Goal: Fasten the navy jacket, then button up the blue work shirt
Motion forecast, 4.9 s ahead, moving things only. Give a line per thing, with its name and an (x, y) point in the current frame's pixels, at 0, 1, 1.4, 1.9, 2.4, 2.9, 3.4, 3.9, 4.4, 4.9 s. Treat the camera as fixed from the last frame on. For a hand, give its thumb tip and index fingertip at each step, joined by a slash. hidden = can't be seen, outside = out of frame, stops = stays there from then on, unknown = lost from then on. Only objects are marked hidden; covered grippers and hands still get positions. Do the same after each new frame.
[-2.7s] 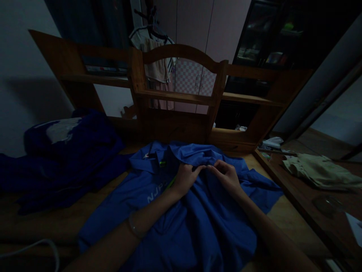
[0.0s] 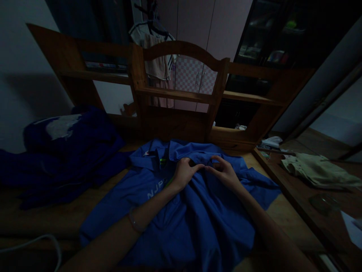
left hand: (204, 165)/(199, 165) (201, 158)/(202, 157) (204, 162)/(203, 159) (204, 163)/(205, 160) (205, 165)/(204, 162) (206, 166)/(204, 162) (204, 165)/(203, 164) (199, 164)/(202, 168) stops
right hand: (207, 167)/(209, 161) (210, 165)/(214, 168) (211, 164)/(213, 166) (212, 163)/(213, 166) (212, 163)/(214, 166) (212, 164)/(214, 166) (212, 164)/(213, 166) (212, 164)/(213, 166) (212, 164)/(212, 166) (210, 166)/(217, 171)

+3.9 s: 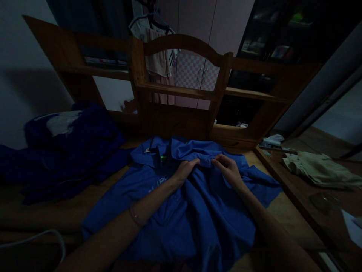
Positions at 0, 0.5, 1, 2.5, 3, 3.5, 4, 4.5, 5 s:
left hand: (200, 162)/(203, 166) (200, 162)/(202, 165) (201, 162)/(202, 165) (202, 164)/(202, 166) (207, 163)/(205, 157) (207, 163)/(209, 163) (208, 163)/(209, 161) (206, 163)/(208, 162) (206, 164)/(207, 168)

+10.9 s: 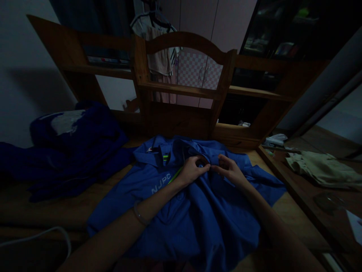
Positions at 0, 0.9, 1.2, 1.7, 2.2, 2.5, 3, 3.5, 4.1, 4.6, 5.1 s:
right hand: (213, 167)/(218, 165) (213, 166)/(219, 166) (212, 167)/(216, 163) (214, 164)/(215, 160) (213, 165)/(215, 162) (215, 163)/(216, 160) (214, 164)/(214, 158) (214, 165)/(215, 160) (216, 163)/(217, 163) stops

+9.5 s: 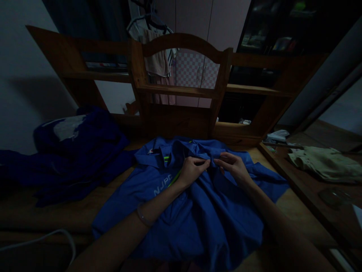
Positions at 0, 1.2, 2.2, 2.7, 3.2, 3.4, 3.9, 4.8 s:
right hand: (217, 161)/(219, 158) (217, 163)/(218, 159) (218, 162)/(218, 159) (216, 162)/(218, 159) (215, 163)/(218, 160) (216, 162)/(219, 158) (215, 162)/(212, 156) (215, 163)/(211, 158)

